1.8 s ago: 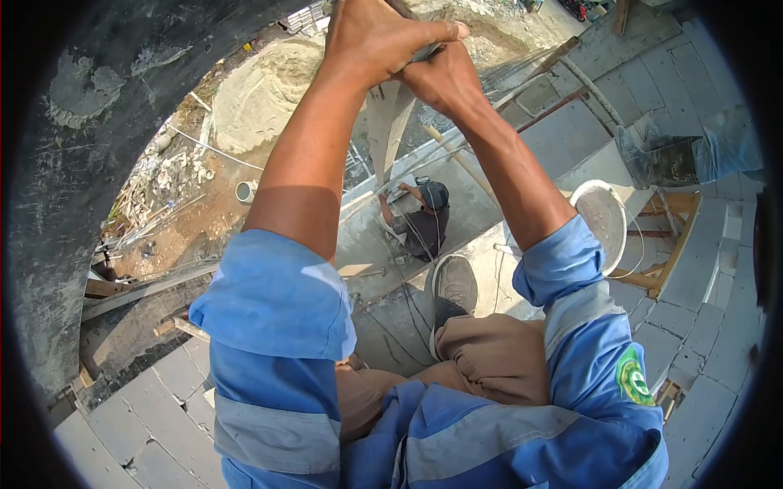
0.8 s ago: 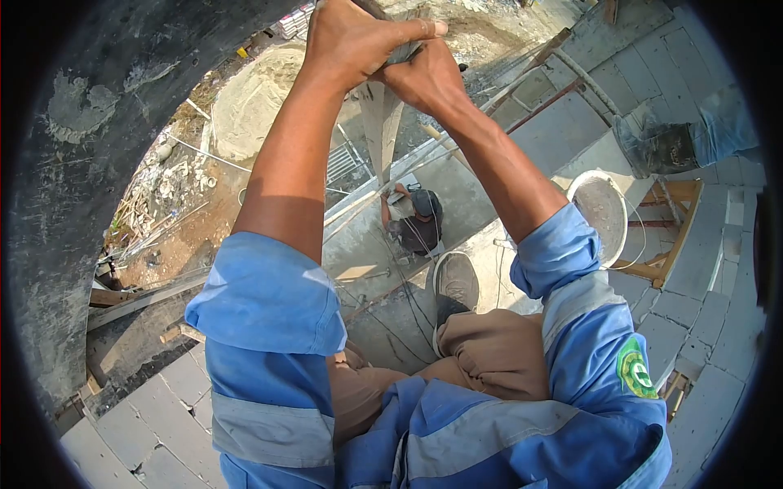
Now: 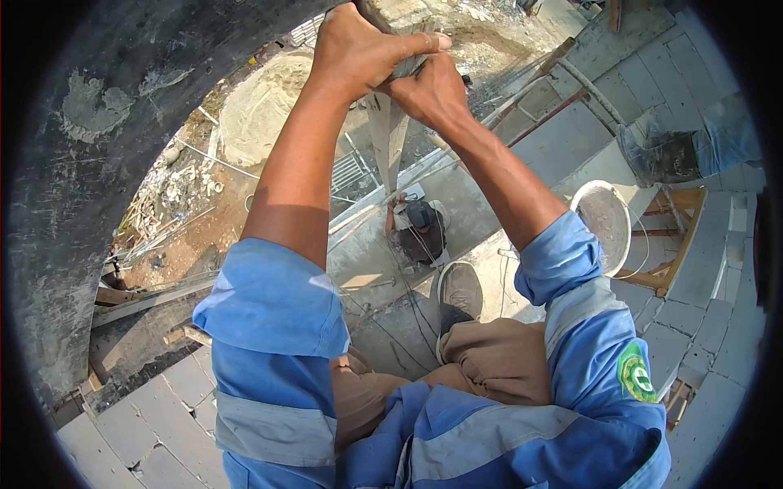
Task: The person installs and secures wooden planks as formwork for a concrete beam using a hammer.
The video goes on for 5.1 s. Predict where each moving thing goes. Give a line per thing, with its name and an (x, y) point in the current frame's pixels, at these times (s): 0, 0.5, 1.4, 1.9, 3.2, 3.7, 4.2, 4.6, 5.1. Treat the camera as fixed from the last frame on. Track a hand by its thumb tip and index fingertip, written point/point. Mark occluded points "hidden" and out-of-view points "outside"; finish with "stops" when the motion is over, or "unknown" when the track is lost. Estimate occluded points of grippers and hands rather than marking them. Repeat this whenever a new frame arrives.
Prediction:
long wooden post: (388, 120) (384, 118) (382, 122) (341, 136) (359, 128) (364, 44) (372, 45) (304, 81) (229, 141)
left hand: (430, 33)/(405, 18) (427, 40)/(404, 26) (420, 52)/(378, 27) (341, 58)/(323, 70) (386, 67)/(369, 29) (376, 74)/(365, 45) (389, 62)/(369, 30) (331, 107)/(310, 64) (259, 165)/(223, 118)
right hand: (377, 85)/(404, 67) (374, 87)/(404, 71) (365, 88)/(398, 85) (310, 99)/(338, 80) (333, 89)/(371, 53) (323, 89)/(379, 43) (337, 87)/(366, 61) (290, 137)/(328, 72) (243, 193)/(262, 110)

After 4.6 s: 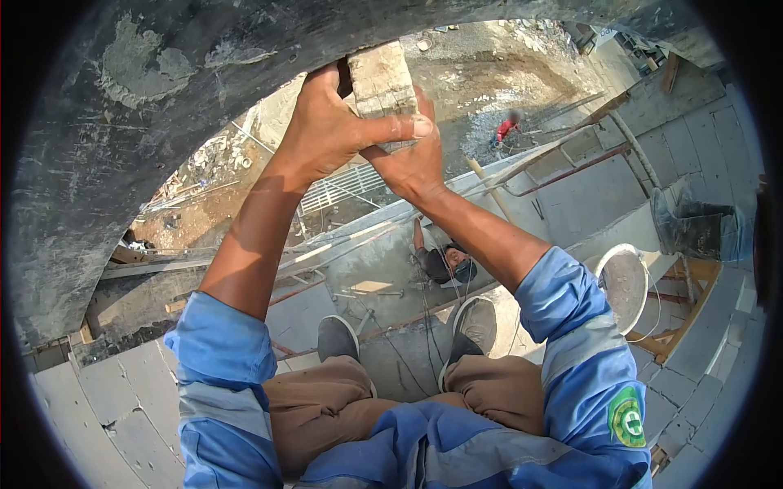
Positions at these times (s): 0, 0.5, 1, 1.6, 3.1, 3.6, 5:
long wooden post: (383, 92) (291, 136) (291, 141) (301, 130) (307, 124) (382, 88) (415, 111)
left hand: (414, 132)/(396, 77) (327, 176)/(290, 110) (326, 177)/(284, 114) (335, 173)/(289, 107) (345, 163)/(313, 109) (409, 119)/(388, 85) (308, 38)/(356, 21)
right hand: (352, 145)/(404, 86) (292, 192)/(331, 110) (291, 194)/(333, 110) (304, 194)/(329, 117) (321, 182)/(336, 102) (357, 143)/(380, 87) (392, 146)/(406, 81)

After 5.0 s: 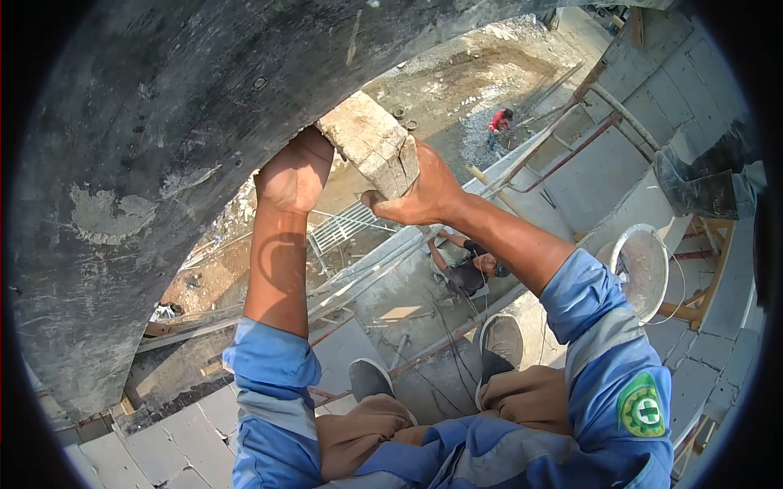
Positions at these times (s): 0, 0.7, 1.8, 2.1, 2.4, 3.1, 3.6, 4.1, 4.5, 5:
long wooden post: (385, 159) (391, 147) (437, 137) (462, 141) (468, 139) (452, 145) (400, 168) (428, 168) (432, 161) (440, 170)
left hand: (254, 124)/(298, 87) (294, 99)/(308, 76) (407, 33)/(392, 28) (426, 21)/(436, 21) (441, 34)/(440, 25) (481, 50)/(470, 70) (417, 69)/(414, 73) (419, 61)/(414, 45) (435, 62)/(422, 60) (443, 74)/(421, 69)
right hand: (371, 200)/(368, 129) (379, 187)/(371, 122) (406, 101)/(422, 84) (443, 93)/(461, 68) (444, 99)/(452, 71) (432, 104)/(439, 81) (383, 122)/(390, 98) (398, 125)/(407, 105) (397, 128)/(408, 98) (395, 128)/(410, 95)

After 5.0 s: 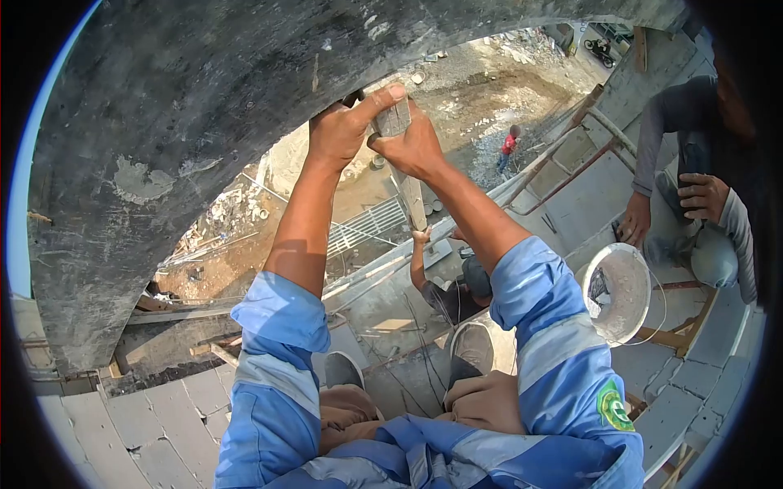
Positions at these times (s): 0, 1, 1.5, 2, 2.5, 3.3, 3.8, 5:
long wooden post: (405, 177) (402, 174) (394, 178) (399, 177) (408, 170) (411, 164) (385, 124) (402, 171)
left hand: (399, 96)/(389, 91) (389, 85)/(393, 79) (389, 87)/(393, 78) (389, 90)/(384, 76) (393, 96)/(383, 96) (380, 86)/(373, 82) (361, 88)/(353, 80) (389, 74)/(380, 84)
right hand: (371, 141)/(390, 113) (372, 140)/(385, 108) (376, 137)/(386, 119) (370, 142)/(381, 116) (373, 143)/(383, 103) (373, 145)/(381, 117) (374, 146)/(386, 94) (372, 142)/(381, 112)

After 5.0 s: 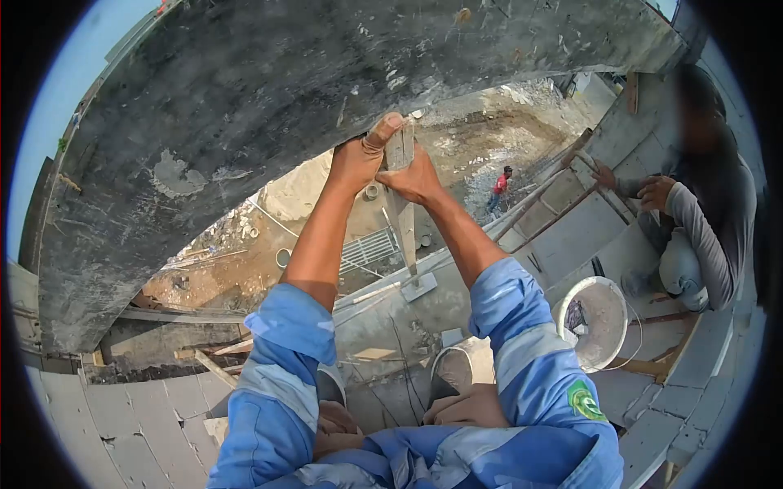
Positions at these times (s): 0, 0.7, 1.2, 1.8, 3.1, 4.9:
left hand: (401, 118)/(391, 123) (400, 124)/(387, 125) (404, 119)/(399, 118) (406, 126)/(397, 121) (325, 131)/(332, 125) (342, 94)/(346, 92)
right hand: (377, 173)/(386, 147) (380, 175)/(392, 144) (381, 175)/(394, 144) (382, 177)/(395, 145) (382, 175)/(398, 140) (387, 170)/(402, 130)

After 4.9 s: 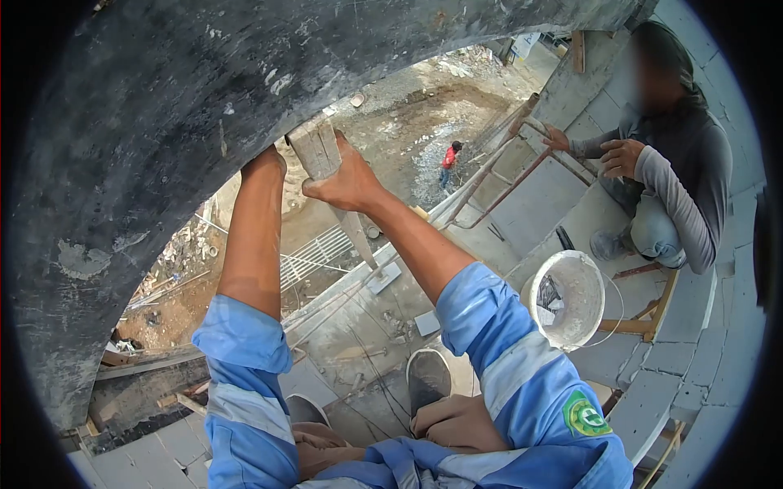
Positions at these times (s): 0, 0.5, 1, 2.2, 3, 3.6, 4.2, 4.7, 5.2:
long wooden post: (341, 205) (328, 206) (329, 199) (339, 201) (345, 210) (349, 202) (354, 200) (354, 196) (343, 190)
right hand: (306, 184)/(319, 132) (312, 184)/(317, 152) (310, 185)/(319, 139) (305, 180)/(317, 134) (305, 184)/(319, 129) (451, 258)/(455, 231) (548, 282)/(551, 286) (547, 280)/(552, 285) (544, 283)/(543, 288)

